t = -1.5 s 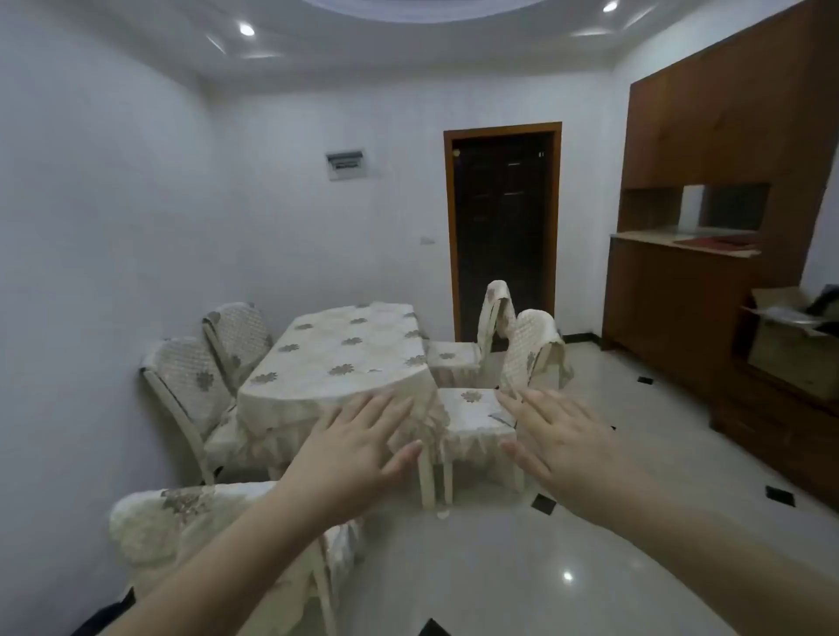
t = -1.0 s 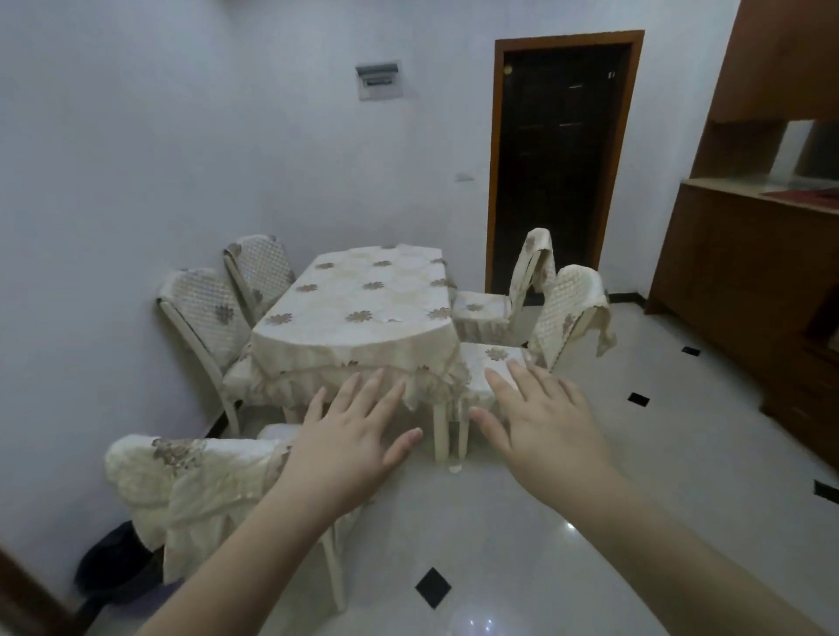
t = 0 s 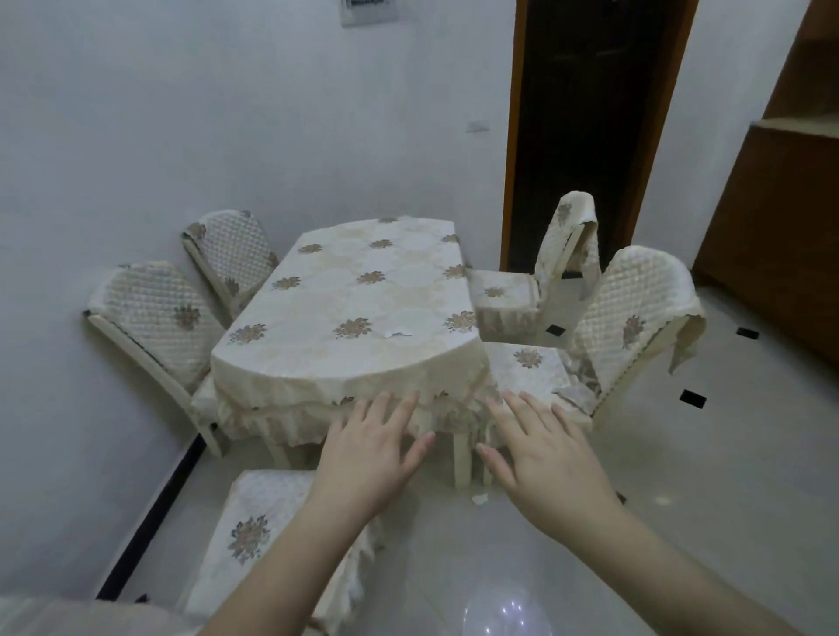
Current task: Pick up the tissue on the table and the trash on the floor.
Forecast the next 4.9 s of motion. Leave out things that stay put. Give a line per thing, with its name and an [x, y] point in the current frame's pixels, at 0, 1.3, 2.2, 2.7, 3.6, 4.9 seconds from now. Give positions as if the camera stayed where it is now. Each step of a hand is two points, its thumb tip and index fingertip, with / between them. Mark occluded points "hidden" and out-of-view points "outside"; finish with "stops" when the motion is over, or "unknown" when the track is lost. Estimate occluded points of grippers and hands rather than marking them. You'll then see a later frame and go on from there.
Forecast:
long crumpled white tissue: [397, 333] [397, 333] [397, 333] [407, 334] [412, 365] [457, 445]
left hand: [430, 433]/[414, 386] [394, 331]/[391, 314] [400, 335]/[401, 327] [403, 332]/[402, 336] [420, 363]/[415, 360] [461, 441]/[464, 435]
right hand: [478, 443]/[490, 406] [419, 309]/[423, 301] [435, 312]/[434, 314] [437, 322]/[435, 314] [456, 358]/[455, 343] [482, 438]/[480, 428]

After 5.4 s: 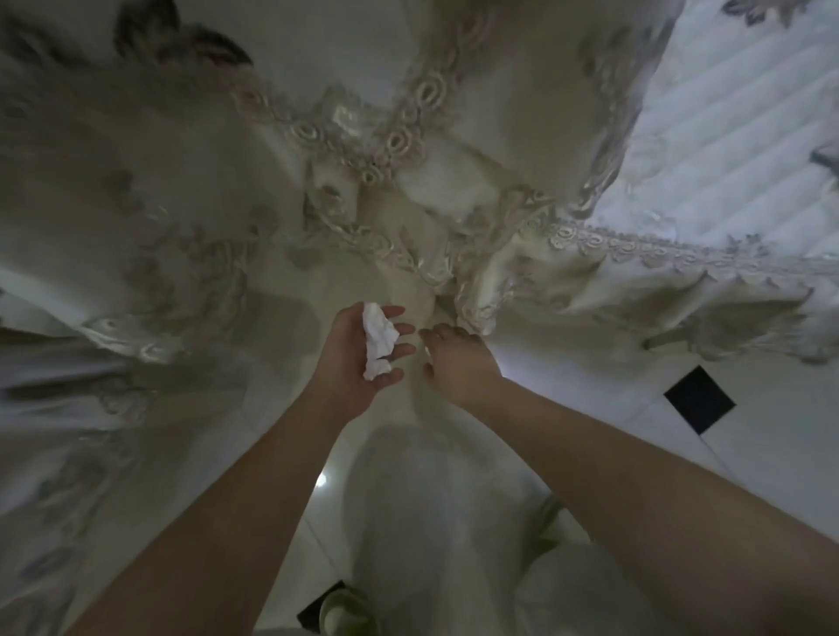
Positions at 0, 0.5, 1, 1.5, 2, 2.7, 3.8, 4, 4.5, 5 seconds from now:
long crumpled white tissue: [379, 337] [386, 333] [378, 334] [404, 396] hidden hidden hidden hidden hidden hidden
roundish white paper scrap: [436, 353] [436, 353] [416, 337] [483, 401] hidden hidden hidden hidden hidden hidden
left hand: [361, 309]/[401, 318] [378, 311]/[398, 316] [379, 307]/[393, 316] [366, 354]/[422, 362] unknown
right hand: [429, 365]/[425, 332] [436, 355]/[442, 331] [406, 345]/[410, 348] [460, 395]/[458, 387] unknown

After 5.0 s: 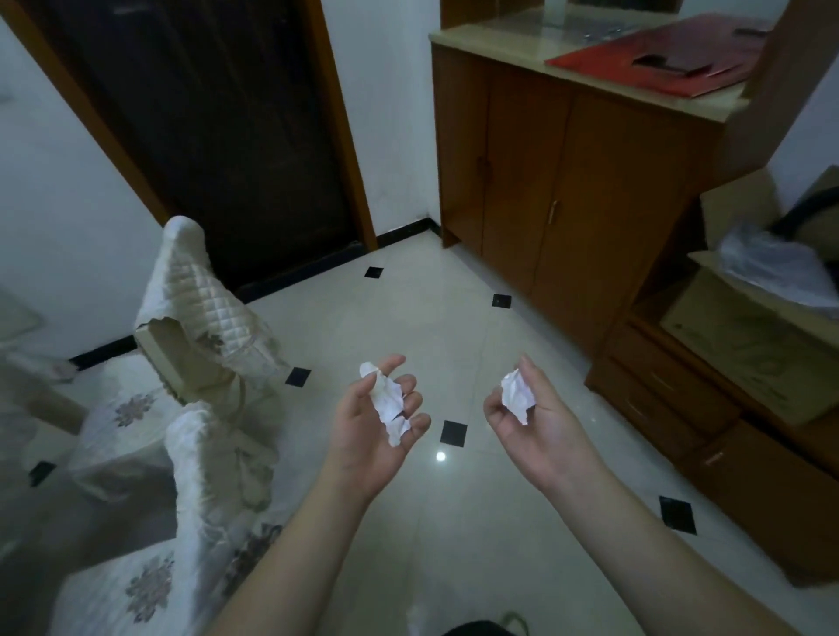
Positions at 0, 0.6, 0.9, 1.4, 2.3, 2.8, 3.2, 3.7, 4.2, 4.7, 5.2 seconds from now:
long crumpled white tissue: [388, 403] [313, 305] [263, 270] [232, 261] [193, 198] [187, 177] [193, 149] [144, 164] [94, 180] [59, 180] [42, 196]
roundish white paper scrap: [518, 396] [404, 283] [342, 249] [280, 225] [241, 162] [231, 139] [233, 127] [181, 142] [130, 151] [94, 164] [69, 195]
left hand: [388, 373]/[404, 363] [309, 284]/[322, 279] [258, 250]/[272, 247] [224, 245]/[233, 243] [182, 186]/[186, 184] [178, 168]/[183, 166] [185, 140]/[189, 140] [132, 154]/[137, 159] [78, 176]/[83, 170] [41, 177]/[43, 175] [25, 197]/[23, 193]
right hand: [509, 358]/[507, 369] [396, 263]/[394, 271] [339, 229]/[330, 233] [275, 212]/[264, 212] [228, 148]/[220, 155] [220, 125]/[217, 137] [224, 117]/[218, 123] [168, 136]/[164, 142] [113, 148]/[111, 154] [78, 165]/[78, 170] [52, 199]/[51, 201]

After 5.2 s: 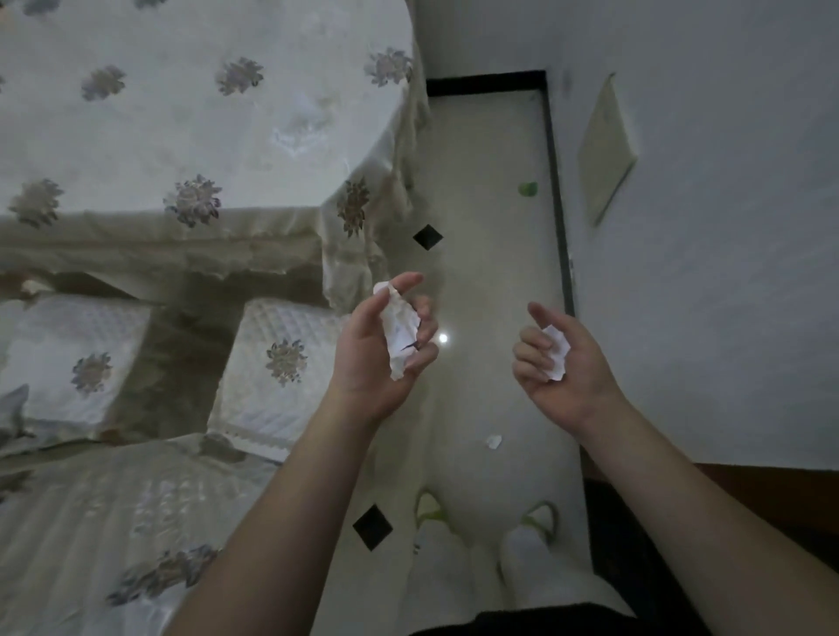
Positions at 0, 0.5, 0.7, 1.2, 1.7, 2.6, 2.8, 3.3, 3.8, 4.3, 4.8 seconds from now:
long crumpled white tissue: [400, 329] [446, 379] [465, 397] [450, 425] [449, 430] [410, 385] [370, 369] [321, 287] [369, 169] [352, 87] [307, 80]
roundish white paper scrap: [556, 353] [528, 392] [522, 406] [504, 436] [500, 437] [505, 352] [493, 324] [499, 261] [543, 179] [507, 102] [420, 37]
small white paper scrap: [494, 442] [494, 442] [494, 442] [494, 442] [490, 444] [484, 360] [468, 333] [469, 291] [518, 200] hidden hidden
left hand: [399, 292]/[425, 284] [445, 359]/[462, 355] [464, 379]/[479, 377] [450, 411]/[460, 411] [451, 416]/[460, 417] [410, 362]/[422, 352] [366, 340]/[381, 329] [324, 251]/[338, 234] [368, 139]/[383, 123] [345, 55]/[358, 46] [296, 52]/[306, 45]
right hand: [534, 314]/[526, 312] [520, 369]/[517, 369] [520, 388]/[514, 391] [491, 431]/[504, 434] [491, 432]/[500, 441] [480, 347]/[488, 346] [465, 317]/[475, 318] [457, 269]/[460, 252] [505, 179]/[503, 158] [497, 73]/[494, 75] [405, 11]/[403, 15]

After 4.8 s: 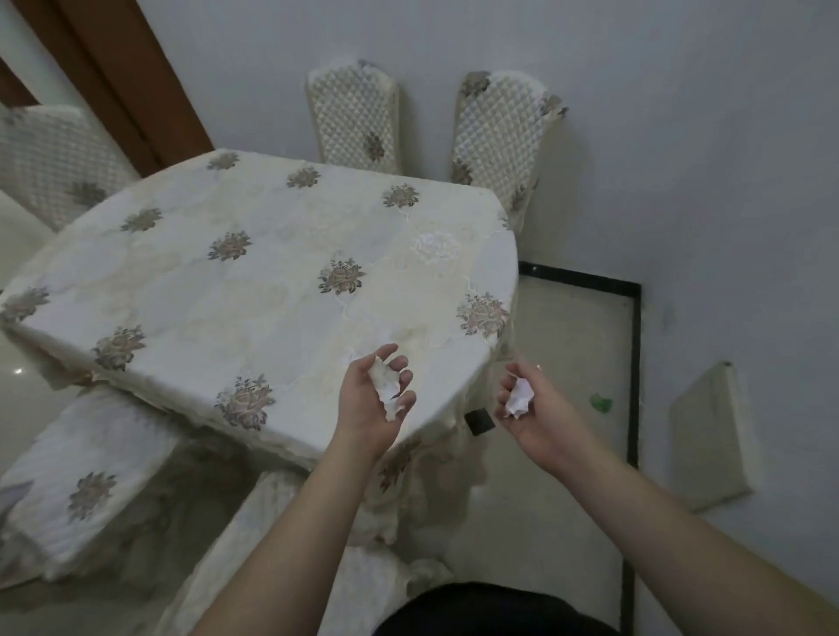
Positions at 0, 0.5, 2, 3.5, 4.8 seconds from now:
long crumpled white tissue: [385, 387] [362, 351] hidden hidden hidden
roundish white paper scrap: [520, 396] [487, 337] [462, 278] [484, 275] [702, 274]
crumpled clear plastic wrap: [374, 346] [374, 346] [380, 333] [376, 292] [568, 242]
left hand: [384, 358]/[397, 352] [347, 324]/[364, 327] [386, 339]/[384, 333] [376, 264]/[373, 263] [573, 215]/[575, 227]
right hand: [510, 360]/[507, 370] [473, 315]/[472, 317] [445, 268]/[444, 272] [472, 256]/[468, 260] [698, 251]/[696, 253]

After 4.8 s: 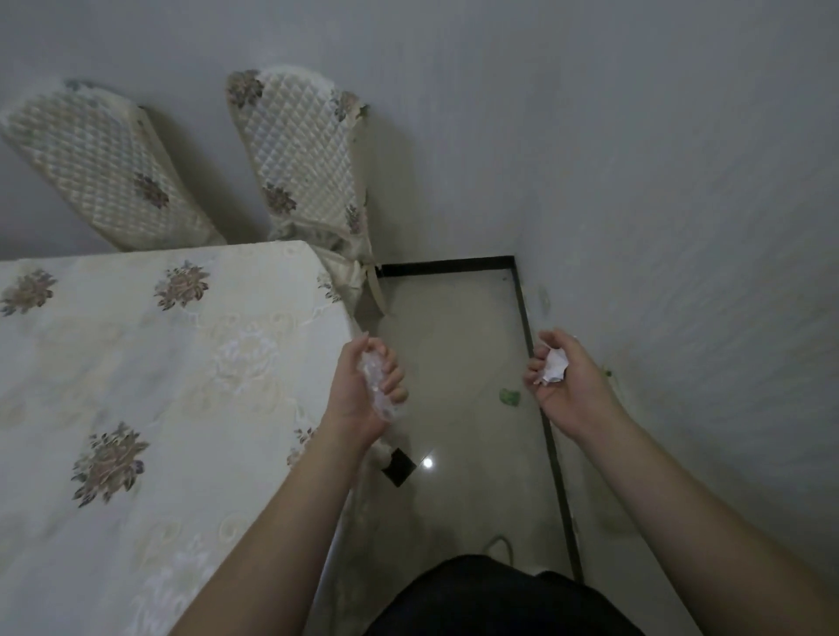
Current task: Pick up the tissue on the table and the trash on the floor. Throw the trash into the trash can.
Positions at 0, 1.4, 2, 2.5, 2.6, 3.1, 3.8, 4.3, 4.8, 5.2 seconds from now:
roundish white paper scrap: [554, 366] [549, 261] [513, 353] [501, 391] [499, 394] [505, 396] [509, 311] [512, 213] [439, 187] [383, 166]
crumpled clear plastic wrap: [378, 384] [456, 263] [474, 335] [469, 367] [467, 370] [459, 373] [453, 317] [423, 235] [344, 221] [295, 225]
green wrapper: [510, 397] [510, 397] [510, 397] [510, 397] [510, 393] [507, 367] [503, 316] [505, 230] [435, 208] [381, 184]
left hand: [374, 338]/[382, 356] [456, 239]/[461, 248] [480, 320]/[478, 324] [473, 354]/[470, 363] [470, 358]/[468, 367] [462, 359]/[461, 368] [449, 300]/[454, 303] [419, 204]/[425, 224] [338, 188]/[342, 193] [278, 199]/[279, 196]
right hand: [543, 333]/[541, 339] [539, 258]/[532, 260] [505, 351]/[507, 348] [497, 391]/[500, 382] [497, 395]/[498, 386] [504, 398]/[505, 391] [490, 310]/[495, 308] [497, 217]/[489, 211] [419, 186]/[413, 189] [363, 168]/[355, 178]

